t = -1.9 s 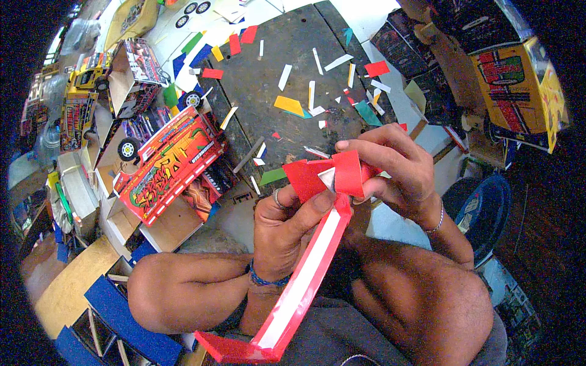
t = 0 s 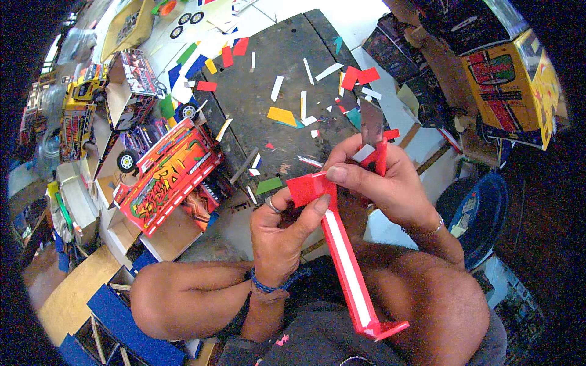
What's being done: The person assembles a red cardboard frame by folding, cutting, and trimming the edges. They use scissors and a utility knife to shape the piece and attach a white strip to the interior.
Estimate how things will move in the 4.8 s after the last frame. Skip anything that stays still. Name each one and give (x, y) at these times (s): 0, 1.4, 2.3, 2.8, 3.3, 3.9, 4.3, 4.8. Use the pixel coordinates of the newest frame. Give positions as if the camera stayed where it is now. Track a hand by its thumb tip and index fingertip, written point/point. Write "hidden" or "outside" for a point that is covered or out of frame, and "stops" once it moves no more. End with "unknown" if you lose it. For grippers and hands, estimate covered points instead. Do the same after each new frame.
red cardboard frame: (341, 252) (388, 219) (372, 219) (370, 218) (357, 222) (302, 187) (297, 183) (292, 189)
red utility knife: (375, 146) (371, 142) (357, 193) (357, 194) (369, 180) (383, 163) (370, 170) (354, 189)
white-backed red sticker offcut: hidden hidden (315, 166) (336, 171) (339, 213) (287, 170) (290, 168) (301, 172)
left hand: (322, 201)/(316, 180) (307, 198)/(320, 177) (279, 200)/(306, 171) (313, 204)/(320, 176) (323, 258)/(292, 215) (275, 211)/(255, 181) (278, 210)/(257, 180) (272, 203)/(263, 175)
right hand: (331, 173)/(330, 164) (346, 145)/(330, 151) (340, 206)/(335, 172) (337, 215)/(332, 173) (331, 209)/(321, 181) (382, 165)/(377, 155) (367, 182)/(358, 160) (350, 205)/(333, 158)

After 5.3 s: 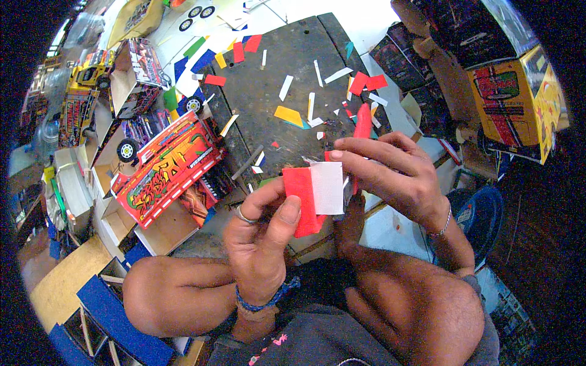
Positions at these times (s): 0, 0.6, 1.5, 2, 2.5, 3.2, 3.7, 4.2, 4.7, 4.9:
red utility knife: (353, 190) (351, 180) (348, 164) (348, 161) (350, 160) (348, 163) stops
white-backed red sticker offcut: (327, 188) (343, 196) stops
left hand: (291, 206)/(288, 179) (305, 213)/(302, 182) stops
right hand: (359, 184)/(340, 160) (353, 200)/(336, 183) (348, 198)/(333, 179) (346, 196)/(331, 175) (344, 186)/(326, 169) (343, 177)/(325, 160) (347, 200)/(331, 183) (344, 196)/(329, 179) (344, 200)/(328, 180) (347, 202)/(329, 182)

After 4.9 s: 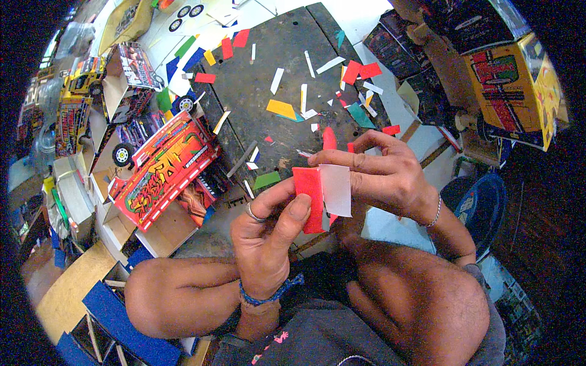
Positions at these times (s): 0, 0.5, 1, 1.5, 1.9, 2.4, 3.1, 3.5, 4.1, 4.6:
red cardboard frame: (314, 192) (314, 195) (315, 194) (316, 195) (317, 197) (319, 199) (324, 204) (333, 231) (307, 227) (324, 207)
red utility knife: (346, 157) (347, 154) hidden hidden hidden hidden (342, 173) (382, 133) (382, 138) (362, 127)
white-backed red sticker offcut: (336, 190) (338, 192) (337, 193) (339, 190) (337, 195) (341, 196) (346, 197) (356, 48) (330, 134) (330, 134)
right hand: (344, 195)/(324, 176) (339, 185)/(323, 168) (340, 179)/(317, 158) (341, 178)/(318, 158) (344, 179)/(319, 161) (342, 175)/(319, 159) (341, 176)/(324, 150) (380, 86)/(342, 92) (369, 134)/(381, 110) (364, 118)/(365, 111)

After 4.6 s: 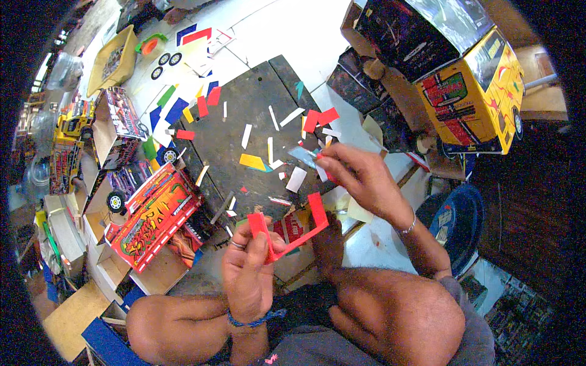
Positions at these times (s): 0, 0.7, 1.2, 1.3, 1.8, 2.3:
red cardboard frame: (293, 244) (303, 251) (301, 248) (302, 247) (302, 242) (333, 234)
red utility knife: (325, 169) (280, 136) stops
left hand: (255, 237)/(260, 220) (289, 241)/(292, 224) (295, 238)/(293, 220) (296, 237)/(293, 219) (293, 233)/(290, 217) (315, 207)/(313, 204)
right hand: (324, 162)/(326, 155) (297, 159)/(291, 145) (317, 177)/(306, 166) (321, 180)/(310, 168) (325, 205)/(318, 190) (344, 241)/(338, 230)

